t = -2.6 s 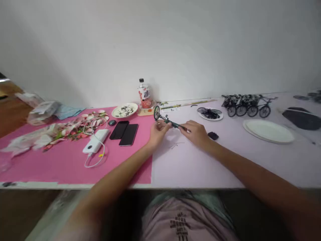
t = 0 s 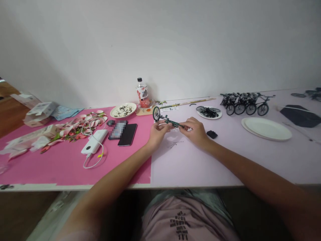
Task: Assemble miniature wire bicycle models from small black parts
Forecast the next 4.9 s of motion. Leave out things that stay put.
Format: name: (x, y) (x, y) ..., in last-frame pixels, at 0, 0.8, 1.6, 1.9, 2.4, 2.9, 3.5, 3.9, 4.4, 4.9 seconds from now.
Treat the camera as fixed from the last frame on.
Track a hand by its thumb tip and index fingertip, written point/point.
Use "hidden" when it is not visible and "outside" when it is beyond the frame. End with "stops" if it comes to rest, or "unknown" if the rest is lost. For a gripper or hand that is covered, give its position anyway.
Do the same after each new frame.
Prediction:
miniature green bicycle model: (169, 121) (169, 121) (169, 121) (169, 121) (168, 120) (161, 116) (170, 121) (171, 121) (173, 117) (166, 116)
left hand: (172, 123)/(165, 122) (172, 122)/(165, 123) (173, 123)/(166, 123) (174, 123)/(166, 123) (172, 122)/(165, 122) (166, 118)/(159, 119) (174, 124)/(167, 123) (175, 124)/(168, 123) (176, 124)/(179, 127) (171, 122)/(173, 125)
right hand: (180, 126)/(177, 127) (179, 125)/(178, 128) (179, 125)/(178, 128) (179, 126)/(178, 128) (178, 128)/(177, 127) (195, 112)/(191, 113) (175, 131)/(175, 124) (177, 128)/(177, 126) (179, 126)/(179, 125) (172, 135)/(172, 124)

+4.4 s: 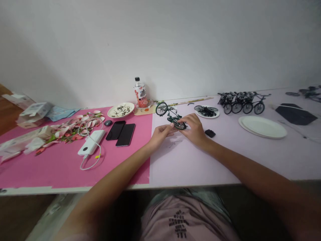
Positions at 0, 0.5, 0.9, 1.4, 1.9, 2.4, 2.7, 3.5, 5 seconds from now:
miniature green bicycle model: (172, 116) (164, 116) (165, 115) (165, 115) (161, 114) (162, 115) (162, 114) (168, 115) (170, 116)
thin V-shaped wire stay: (177, 141) (177, 141) (177, 141) (177, 141) (176, 142) (176, 140) (174, 132) (175, 125) (175, 126)
left hand: (174, 124)/(177, 127) (169, 121)/(171, 124) (169, 123)/(170, 124) (170, 124)/(171, 125) (165, 121)/(164, 124) (167, 122)/(166, 125) (167, 122)/(165, 125) (172, 124)/(169, 125) (172, 126)/(171, 123)
right hand: (177, 126)/(177, 124) (171, 135)/(170, 123) (178, 124)/(179, 125) (176, 126)/(177, 127) (176, 141)/(177, 141) (182, 138)/(179, 143) (178, 132)/(175, 134) (176, 124)/(176, 127) (175, 124)/(175, 128)

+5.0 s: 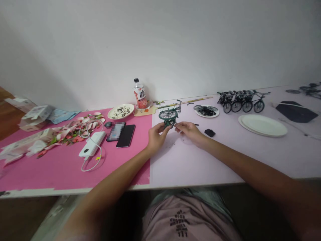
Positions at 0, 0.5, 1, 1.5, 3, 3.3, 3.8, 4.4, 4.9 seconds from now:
miniature green bicycle model: (170, 116) (170, 118) (172, 119) (171, 117) (159, 115) (160, 115) (161, 115) (168, 117) (170, 118)
left hand: (171, 126)/(170, 124) (171, 127)/(170, 125) (173, 128)/(171, 126) (174, 127)/(171, 128) (165, 122)/(163, 125) (165, 122)/(163, 126) (167, 124)/(166, 127) (172, 126)/(169, 130) (174, 128)/(171, 131)
right hand: (174, 124)/(175, 129) (174, 126)/(174, 131) (174, 126)/(175, 130) (174, 124)/(177, 132) (185, 125)/(184, 128) (181, 132)/(180, 134) (174, 145)/(173, 147) (175, 128)/(176, 131) (175, 128)/(175, 131)

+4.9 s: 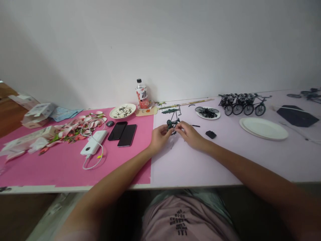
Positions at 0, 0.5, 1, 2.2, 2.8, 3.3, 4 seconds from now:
right hand: (176, 129)/(177, 132) (176, 130)/(176, 131) (176, 131)/(174, 132) (175, 135)/(178, 138) (176, 135)/(176, 136) (176, 132)/(178, 136) (177, 133)/(176, 134)

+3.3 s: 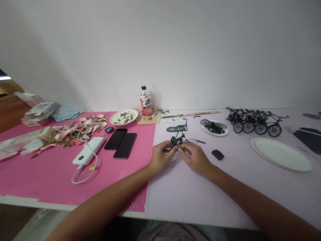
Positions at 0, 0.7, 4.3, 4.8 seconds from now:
miniature green bicycle model: (177, 135) (175, 139) (177, 127) (176, 127)
left hand: (179, 146)/(177, 146) (175, 148)/(176, 147) (178, 136)/(178, 137) (178, 136)/(177, 136)

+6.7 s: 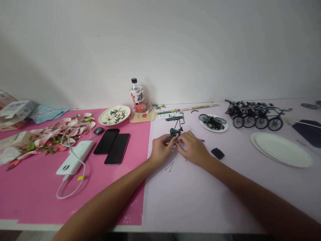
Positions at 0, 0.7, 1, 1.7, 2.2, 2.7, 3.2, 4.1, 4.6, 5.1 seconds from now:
miniature green bicycle model: (176, 127) (176, 126) (176, 126) (178, 127) (174, 125) (161, 124) (162, 124) (163, 127) stops
small black U-shaped kickstand: hidden hidden hidden hidden hidden (186, 140) (187, 139) (177, 141) stops
left hand: (176, 138)/(175, 142) (177, 137)/(176, 142) (176, 137)/(176, 141) (177, 139)/(178, 141) (174, 135)/(174, 137) (168, 131)/(166, 133) (169, 131)/(166, 136) (168, 131)/(167, 136) (171, 133)/(171, 138) (170, 134)/(167, 138)
right hand: (178, 143)/(180, 145) (180, 144)/(181, 145) (180, 144)/(180, 145) (181, 142)/(181, 145) (185, 136)/(187, 144) (184, 141)/(182, 136) (183, 139)/(181, 139) (181, 143)/(177, 144) stops

